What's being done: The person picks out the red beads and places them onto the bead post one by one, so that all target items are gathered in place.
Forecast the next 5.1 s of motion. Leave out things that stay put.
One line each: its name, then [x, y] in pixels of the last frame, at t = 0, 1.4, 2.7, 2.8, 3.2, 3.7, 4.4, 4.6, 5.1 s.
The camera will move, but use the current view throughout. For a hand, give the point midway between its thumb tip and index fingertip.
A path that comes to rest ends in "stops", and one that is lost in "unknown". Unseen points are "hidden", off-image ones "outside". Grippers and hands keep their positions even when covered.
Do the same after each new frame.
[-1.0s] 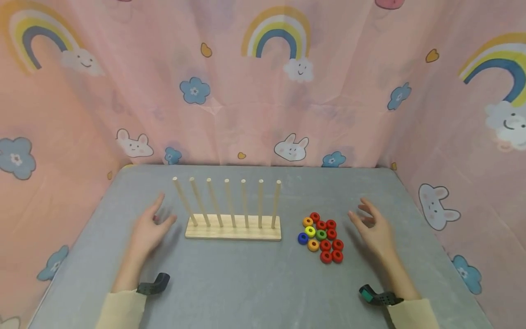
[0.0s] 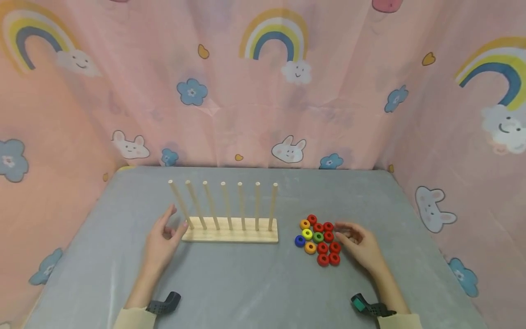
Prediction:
red wooden bead: [335, 248] [335, 248] [336, 245] [337, 243] [339, 235] [336, 226] [325, 215] [321, 211] [312, 203]
left hand: [189, 213] [202, 228] stops
right hand: [342, 228] [342, 245] [342, 244] [343, 242] [344, 236] [342, 227] [331, 215] [328, 212] [319, 204]

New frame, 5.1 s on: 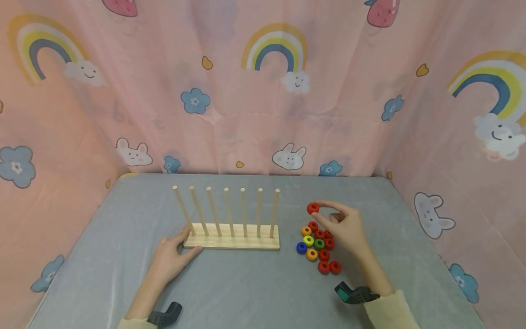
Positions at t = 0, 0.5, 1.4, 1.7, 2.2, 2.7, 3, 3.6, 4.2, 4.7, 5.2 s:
red wooden bead: [313, 208] [304, 203] [297, 198] [295, 195] [289, 191] [281, 188] [278, 189] [277, 193] [278, 194] [271, 236] [271, 236]
right hand: [320, 209] [311, 204] [305, 198] [302, 196] [297, 192] [289, 189] [285, 190] [285, 194] stops

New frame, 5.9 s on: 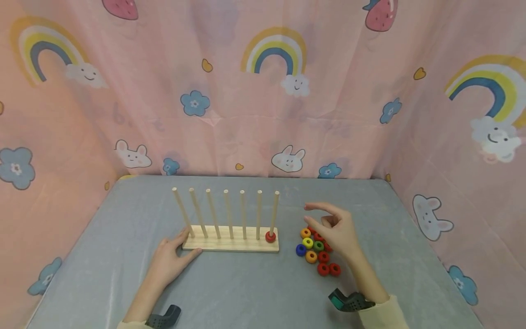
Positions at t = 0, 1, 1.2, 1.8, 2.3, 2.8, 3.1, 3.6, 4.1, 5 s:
right hand: [312, 212] [340, 230] [341, 233] [341, 235] [338, 235] [336, 235] [337, 236] [338, 236] [338, 236] [342, 230]

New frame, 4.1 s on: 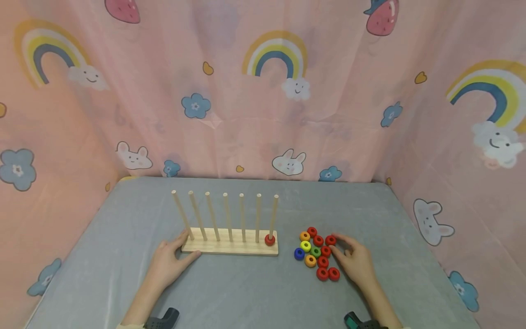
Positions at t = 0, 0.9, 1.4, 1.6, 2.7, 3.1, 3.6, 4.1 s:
red wooden bead: [330, 240] [336, 235] [337, 233] [336, 233] [330, 222] [322, 217] [311, 211] [301, 205]
right hand: [338, 239] [341, 234] [343, 232] [342, 231] [335, 222] [328, 216] [317, 211] [307, 205]

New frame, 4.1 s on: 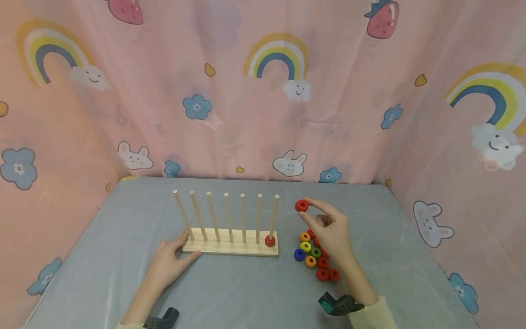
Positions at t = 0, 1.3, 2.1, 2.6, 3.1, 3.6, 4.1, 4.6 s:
red wooden bead: [302, 206] [289, 195] [281, 195] [278, 195] [276, 198] [276, 199] [271, 237] [271, 237]
right hand: [308, 206] [296, 196] [288, 196] [285, 196] [283, 199] [283, 200] [284, 201] [287, 202]

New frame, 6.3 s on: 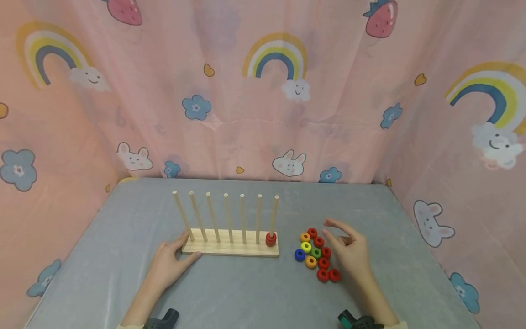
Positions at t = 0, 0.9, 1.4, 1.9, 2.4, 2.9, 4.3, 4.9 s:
right hand: [330, 225] [333, 243] [332, 251] [331, 254] [332, 254] [331, 254] [334, 246] [335, 243]

